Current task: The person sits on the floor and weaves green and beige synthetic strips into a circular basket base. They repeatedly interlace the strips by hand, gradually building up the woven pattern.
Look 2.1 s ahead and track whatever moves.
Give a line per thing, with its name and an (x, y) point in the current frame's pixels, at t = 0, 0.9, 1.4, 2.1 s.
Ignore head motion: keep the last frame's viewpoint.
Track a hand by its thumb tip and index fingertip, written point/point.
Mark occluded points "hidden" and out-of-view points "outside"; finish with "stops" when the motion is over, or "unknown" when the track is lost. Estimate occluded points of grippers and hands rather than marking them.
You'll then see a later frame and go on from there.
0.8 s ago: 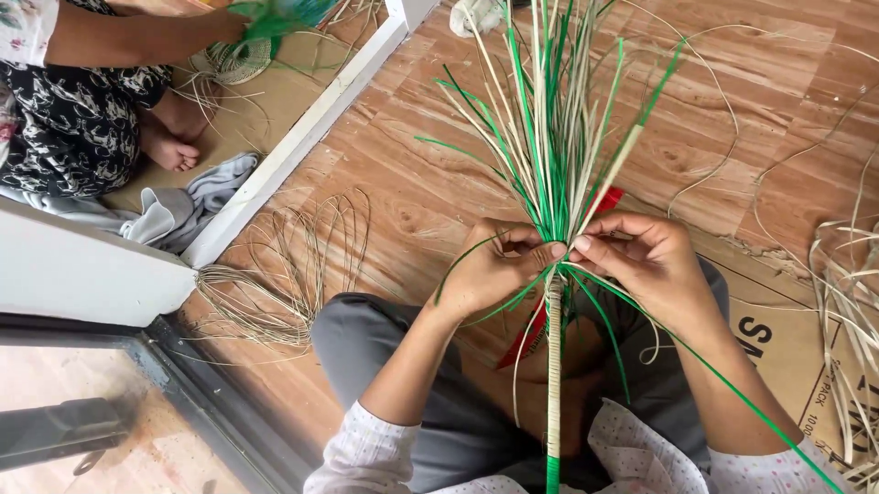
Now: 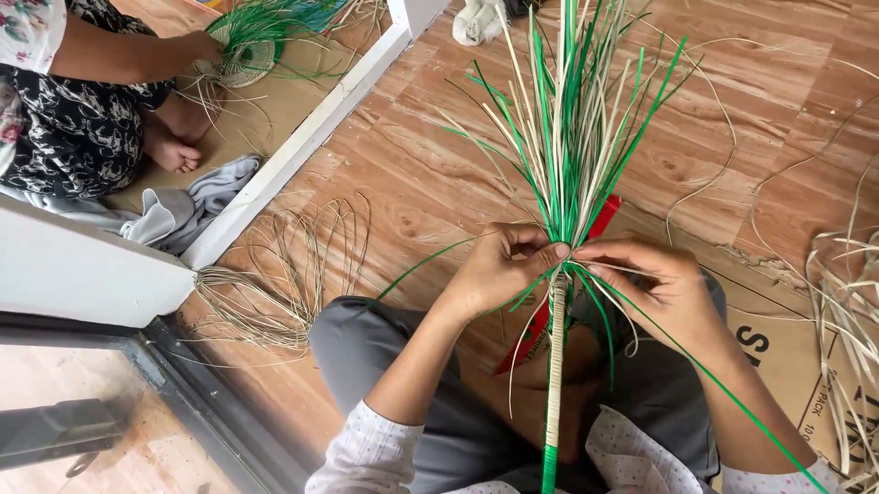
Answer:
left hand: (568, 250)/(559, 269) (567, 266)/(570, 252) (556, 265)/(548, 255) (560, 273)/(551, 264)
right hand: (592, 272)/(579, 258) (579, 260)/(582, 251) (580, 260)/(580, 251) (575, 266)/(576, 262)

